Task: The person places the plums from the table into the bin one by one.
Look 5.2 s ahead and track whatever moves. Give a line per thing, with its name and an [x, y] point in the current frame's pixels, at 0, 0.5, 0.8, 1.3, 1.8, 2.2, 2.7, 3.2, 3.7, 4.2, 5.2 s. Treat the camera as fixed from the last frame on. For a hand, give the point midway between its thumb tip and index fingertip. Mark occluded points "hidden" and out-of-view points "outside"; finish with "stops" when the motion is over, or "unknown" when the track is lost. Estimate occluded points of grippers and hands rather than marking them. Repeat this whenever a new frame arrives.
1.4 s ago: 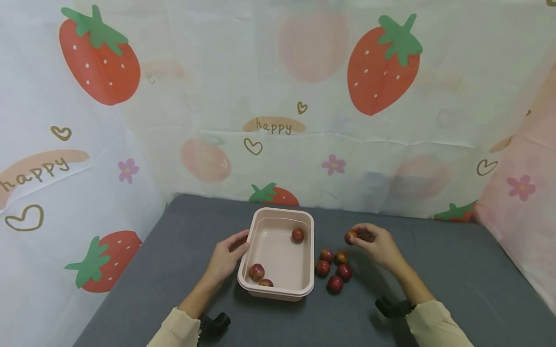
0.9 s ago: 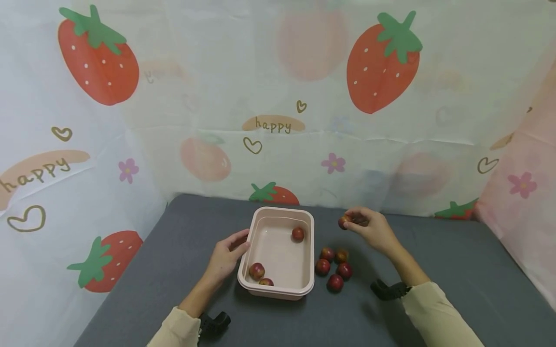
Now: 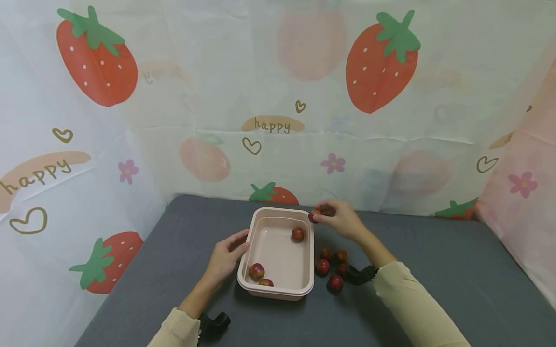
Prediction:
red plum: [314, 217] [300, 216] [292, 219] [288, 225] [288, 226] [287, 227] [267, 260] stops
right hand: [309, 210] [295, 210] [287, 213] [282, 219] [282, 219] [281, 219] [283, 218] [295, 210] [319, 222] [333, 234] [336, 246]

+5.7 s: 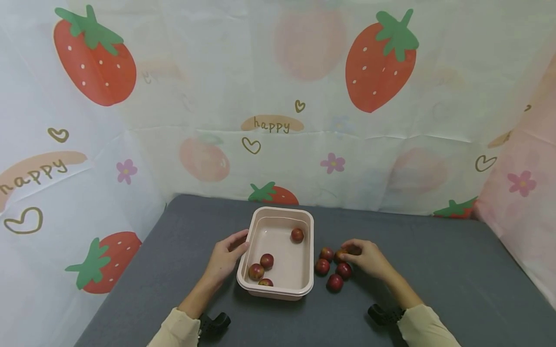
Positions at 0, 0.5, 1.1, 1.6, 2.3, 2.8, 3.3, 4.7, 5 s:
red and yellow plum: [341, 255] [341, 255] [341, 255] [341, 256] [349, 252] [351, 248] [352, 244] [349, 228] [346, 226]
right hand: [332, 247] [332, 247] [333, 248] [334, 248] [340, 242] [343, 239] [344, 237] [342, 221] [338, 218]

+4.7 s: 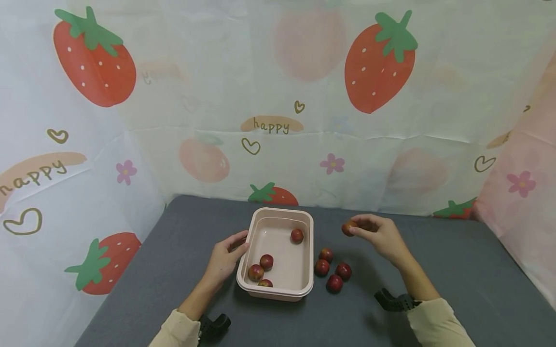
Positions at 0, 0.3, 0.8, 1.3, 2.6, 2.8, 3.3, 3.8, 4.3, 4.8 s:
red and yellow plum: [348, 228] [346, 226] [341, 224] [334, 223] [303, 227] [300, 228] [296, 227] [291, 226] [288, 226] [287, 228]
right hand: [341, 222] [338, 219] [333, 217] [327, 217] [297, 222] [294, 223] [289, 221] [284, 220] [281, 222] [280, 224]

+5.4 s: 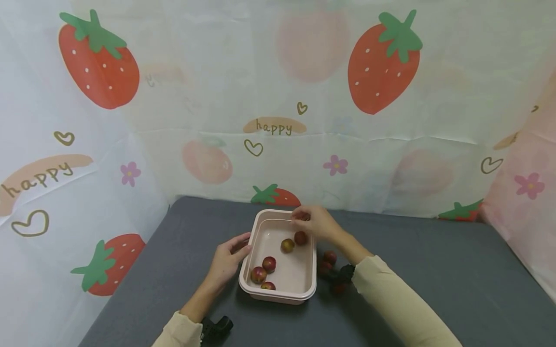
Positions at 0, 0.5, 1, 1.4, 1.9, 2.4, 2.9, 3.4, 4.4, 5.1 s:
dark red plum: [346, 274] [346, 274] [346, 274] [346, 274] [346, 274] [346, 274] [345, 273] [348, 272] [349, 256] [333, 242]
right hand: [288, 217] [309, 223] [330, 243] [335, 257] [335, 263] [336, 264] [336, 264] [339, 262] [341, 246] [325, 235]

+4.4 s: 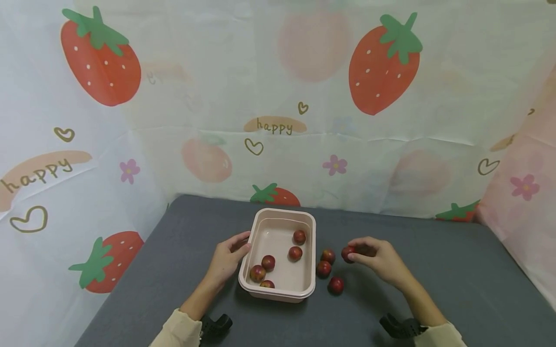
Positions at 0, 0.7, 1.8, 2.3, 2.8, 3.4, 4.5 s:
dark red plum: [348, 254] [333, 240] [306, 230] [299, 227] [293, 230] [289, 233] [284, 236]
right hand: [340, 245] [325, 234] [299, 224] [292, 221] [286, 224] [282, 229] [281, 225]

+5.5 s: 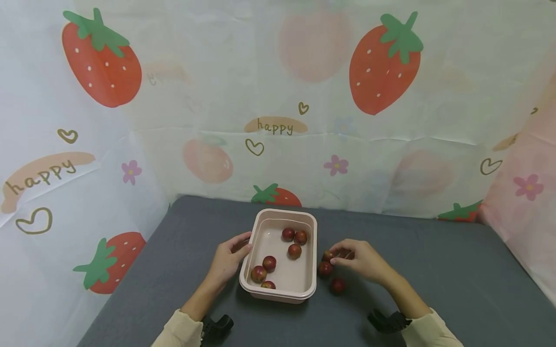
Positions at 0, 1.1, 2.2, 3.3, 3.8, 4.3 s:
right hand: [323, 251] [326, 275] [326, 275] [330, 274] [332, 272] [335, 270]

